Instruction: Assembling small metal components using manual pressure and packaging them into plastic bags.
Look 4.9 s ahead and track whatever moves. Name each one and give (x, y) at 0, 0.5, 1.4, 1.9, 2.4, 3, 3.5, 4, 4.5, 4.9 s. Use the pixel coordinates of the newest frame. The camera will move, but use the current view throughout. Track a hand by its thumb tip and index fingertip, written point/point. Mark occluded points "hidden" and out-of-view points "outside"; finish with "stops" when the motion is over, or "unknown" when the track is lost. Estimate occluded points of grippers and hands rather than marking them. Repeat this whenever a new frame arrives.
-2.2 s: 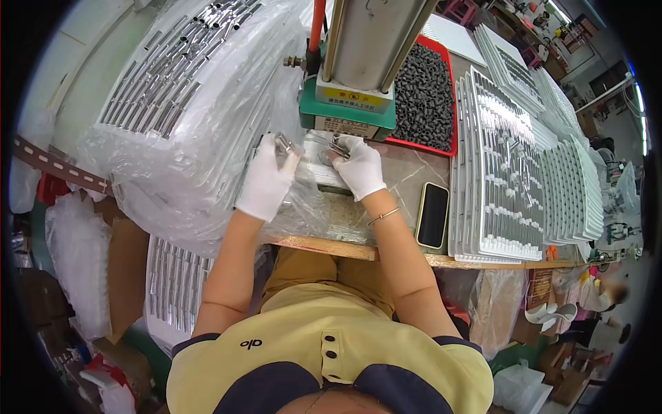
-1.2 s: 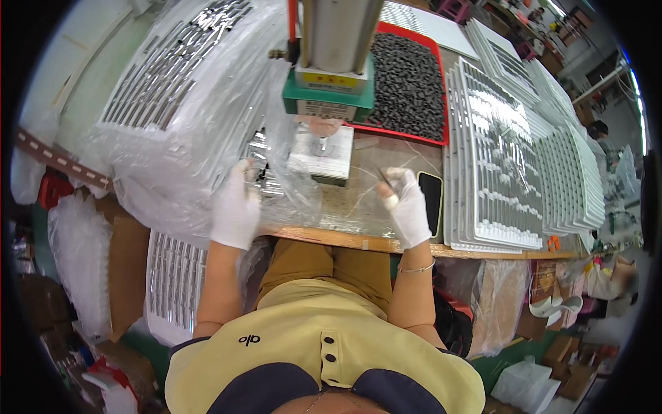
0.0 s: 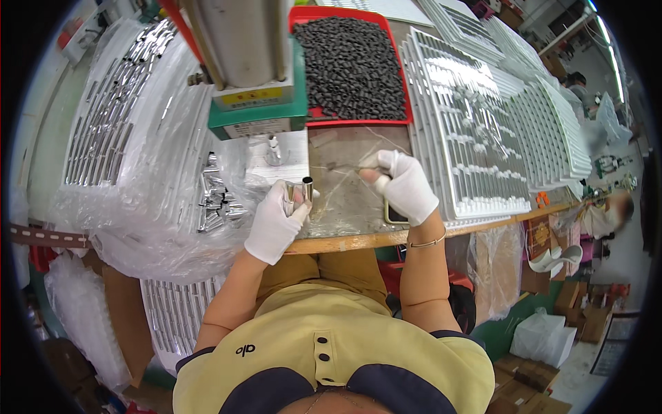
curved metal tweezers: (350, 167) (410, 176) (359, 174) (315, 192) (284, 143) (310, 184) (347, 174) (389, 149) (373, 121) (371, 114)
bunch of chrome tubes: (298, 191) (332, 205) (307, 199) (289, 200) (240, 155) (279, 215) (214, 189) (214, 175) (232, 206) (274, 197)
slim chrome inner tube: hidden hidden (347, 169) (304, 182) (275, 139) (278, 145) stops
left hand: (310, 203)/(303, 196) (335, 210)/(333, 202) (317, 205)/(306, 200) (301, 204)/(289, 194) (255, 154)/(243, 141) (292, 224)/(291, 215) (226, 194)/(214, 180) (223, 178)/(210, 170) (253, 208)/(237, 197) (292, 204)/(283, 195)
right hand: (367, 170)/(365, 166) (419, 183)/(415, 173) (341, 180)/(350, 171) (306, 198)/(308, 179) (283, 151)/(291, 139) (288, 208)/(285, 189) (326, 182)/(337, 169) (385, 160)/(386, 157) (374, 122)/(380, 122) (377, 118)/(377, 117)

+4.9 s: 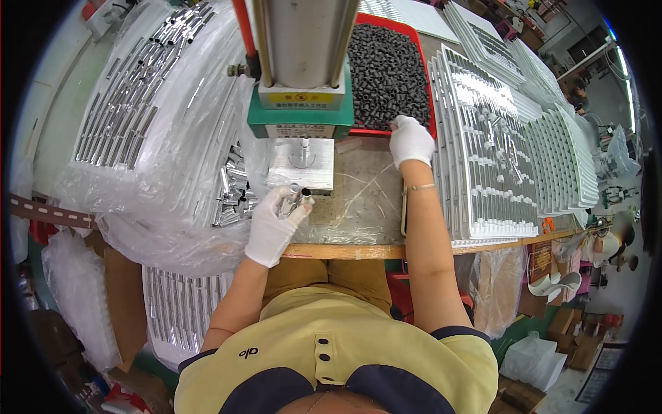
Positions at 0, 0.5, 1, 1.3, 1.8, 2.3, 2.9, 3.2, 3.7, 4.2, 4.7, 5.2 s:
curved metal tweezers: (393, 125) (372, 201) (501, 176) (500, 162) (392, 204) (336, 212) (306, 152) (316, 171) (346, 212) (345, 209) (389, 176) (390, 125)
bunch of chrome tubes: (294, 200) (329, 207) (328, 204) (338, 203) (322, 209) (303, 211) (257, 155) (263, 199) (302, 228) (310, 248) (231, 199) (235, 201)
slim chrome inner tube: (305, 149) (305, 149) (305, 149) (305, 149) (305, 149) (305, 149) (264, 147) hidden hidden hidden hidden hidden
slim chrome inner tube: hidden hidden hidden (506, 157) (381, 203) (327, 209) (303, 144) (300, 150) stops
small black insert: hidden (351, 203) (338, 201) (354, 205) (343, 210) hidden hidden hidden hidden hidden hidden hidden
left hand: (311, 209)/(303, 198) (344, 216)/(335, 201) (338, 214)/(333, 200) (351, 213)/(350, 198) (342, 222)/(333, 207) (330, 219)/(316, 200) (277, 157)/(273, 155) (279, 200)/(279, 191) (321, 239)/(318, 233) (319, 250)/(340, 235) (247, 202)/(234, 188) (235, 206)/(234, 195)
right hand: (399, 130)/(398, 129) (381, 204)/(382, 199) (496, 179)/(495, 176) (496, 164)/(505, 168) (372, 209)/(382, 193) (328, 214)/(330, 202) (303, 158)/(308, 141) (306, 177)/(325, 148) (320, 226)/(323, 215) (313, 234)/(329, 223) (386, 183)/(390, 179) (391, 126)/(393, 125)

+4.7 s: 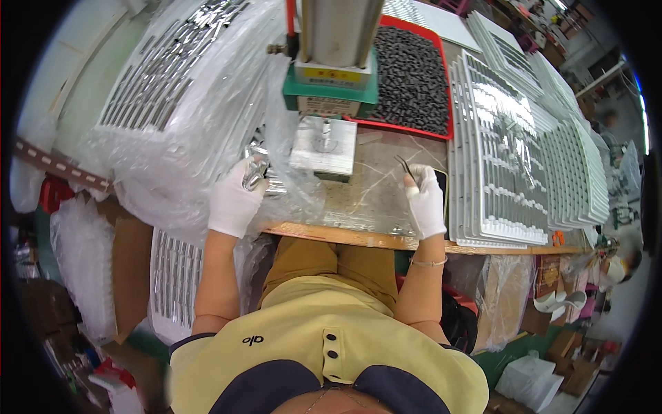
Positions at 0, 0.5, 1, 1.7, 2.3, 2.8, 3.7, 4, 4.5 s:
curved metal tweezers: (408, 170) (411, 123) (414, 120) (378, 188) (395, 163) (417, 179) (410, 205) (442, 209) (520, 184)
bunch of chrome tubes: (253, 174) (257, 177) (297, 187) (350, 191) (358, 211) (362, 206) (364, 197) (362, 203) (351, 200)
small black insert: hidden hidden hidden hidden (389, 149) (411, 166) (393, 201) (381, 206) (367, 201)
left hand: (269, 178)/(258, 164) (256, 182)/(257, 172) (309, 202)/(303, 186) (361, 206)/(361, 191) (372, 220)/(369, 208) (363, 219)/(361, 203) (373, 211)/(372, 198) (371, 213)/(369, 204) (365, 214)/(362, 202)
right hand: (404, 176)/(408, 172) (412, 125)/(415, 123) (418, 123)/(417, 120) (378, 193)/(383, 186) (393, 169)/(395, 167) (421, 188)/(417, 186) (422, 216)/(421, 211) (450, 218)/(453, 208) (520, 185)/(525, 186)

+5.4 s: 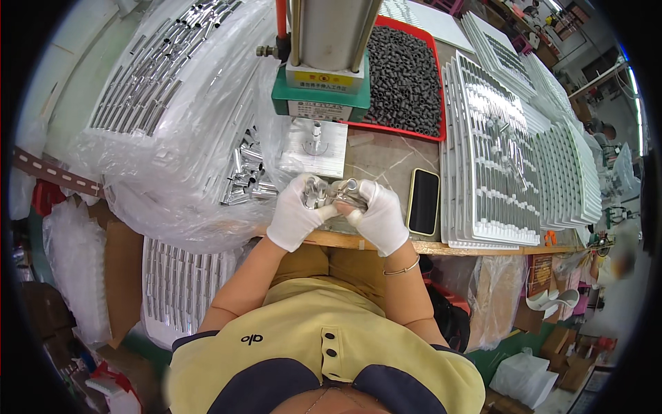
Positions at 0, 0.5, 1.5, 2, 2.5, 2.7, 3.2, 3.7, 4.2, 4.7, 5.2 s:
curved metal tweezers: (349, 200) (331, 140) (352, 187) (356, 182) (355, 183) (354, 185) (339, 206) (338, 196) (344, 198) (342, 199) (322, 214)
bunch of chrome tubes: (316, 194) (293, 135) (309, 203) (326, 209) (327, 204) (325, 207) (292, 228) (297, 228) (304, 234) (303, 233) (259, 269)
slim chrome inner tube: (317, 135) (299, 130) hidden hidden hidden hidden hidden hidden hidden hidden hidden
slim chrome inner tube: (342, 189) (322, 129) (316, 140) (316, 140) (316, 140) (316, 140) (316, 140) (316, 140) (316, 140) (316, 140) hidden
left hand: (341, 208)/(325, 186) (309, 145)/(297, 132) (333, 211)/(318, 202) (343, 221)/(339, 222) (350, 225)/(339, 199) (348, 229)/(337, 199) (264, 250)/(301, 243) (272, 248)/(301, 244) (272, 252)/(316, 244) (276, 249)/(318, 247) (266, 296)/(269, 276)
right hand: (336, 204)/(343, 187) (325, 143)/(331, 132) (327, 196)/(335, 193) (336, 190)/(332, 186) (335, 196)/(332, 189) (333, 197)/(331, 191) (321, 224)/(307, 210) (315, 218)/(310, 212) (327, 220)/(316, 216) (318, 221)/(317, 217) (311, 221)/(313, 209)

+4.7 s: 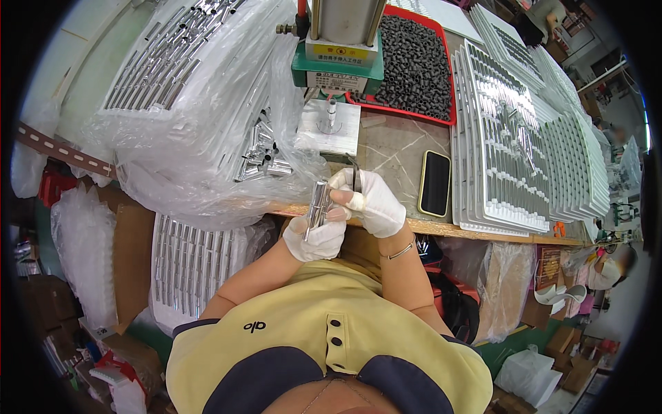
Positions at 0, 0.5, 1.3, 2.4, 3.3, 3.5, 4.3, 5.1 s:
curved metal tweezers: (355, 174) (334, 192) (371, 163) (376, 162) stops
bunch of chrome tubes: (317, 207) (270, 248) (221, 317) (224, 327) stops
left hand: (289, 223)/(332, 222) (277, 275)/(280, 256) (230, 325)/(219, 320) (224, 329)/(213, 331) (228, 333)/(219, 329) (223, 334)/(210, 327) (222, 337)/(201, 337) (215, 306)/(194, 305)
right hand: (332, 195)/(330, 193) (324, 198)/(325, 188) (356, 164)/(351, 166) (361, 164)/(354, 164) stops

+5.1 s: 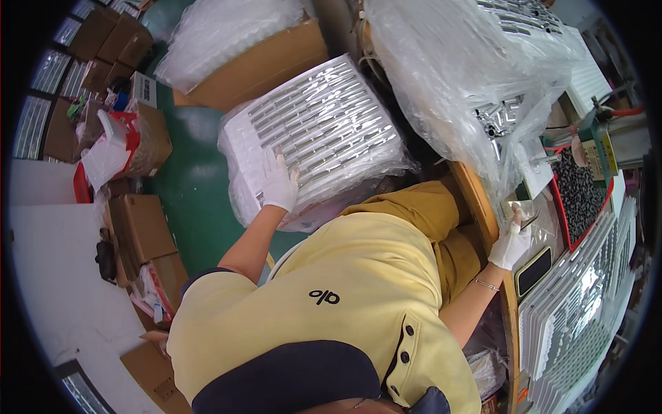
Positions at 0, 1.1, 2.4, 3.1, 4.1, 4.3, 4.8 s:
curved metal tweezers: (529, 223) (552, 217) (546, 255) (557, 275) (541, 231) (536, 223) (543, 182)
short chrome tube: hidden (477, 153) (527, 241) (507, 235) (513, 208) (509, 201) (535, 159)
slim chrome inner tube: hidden hidden hidden hidden (541, 219) (534, 211) (547, 180)
left hand: (295, 170)/(280, 150) (470, 158)/(477, 152) (522, 251)/(530, 234) (501, 245)/(507, 231) (513, 229)/(520, 214) (511, 223)/(514, 206) (528, 164)/(533, 148)
right hand: (520, 212)/(515, 207) (551, 218)/(552, 218) (546, 268)/(551, 265) (556, 285)/(558, 283) (536, 226)/(546, 222) (532, 218)/(541, 213) (536, 182)/(542, 183)

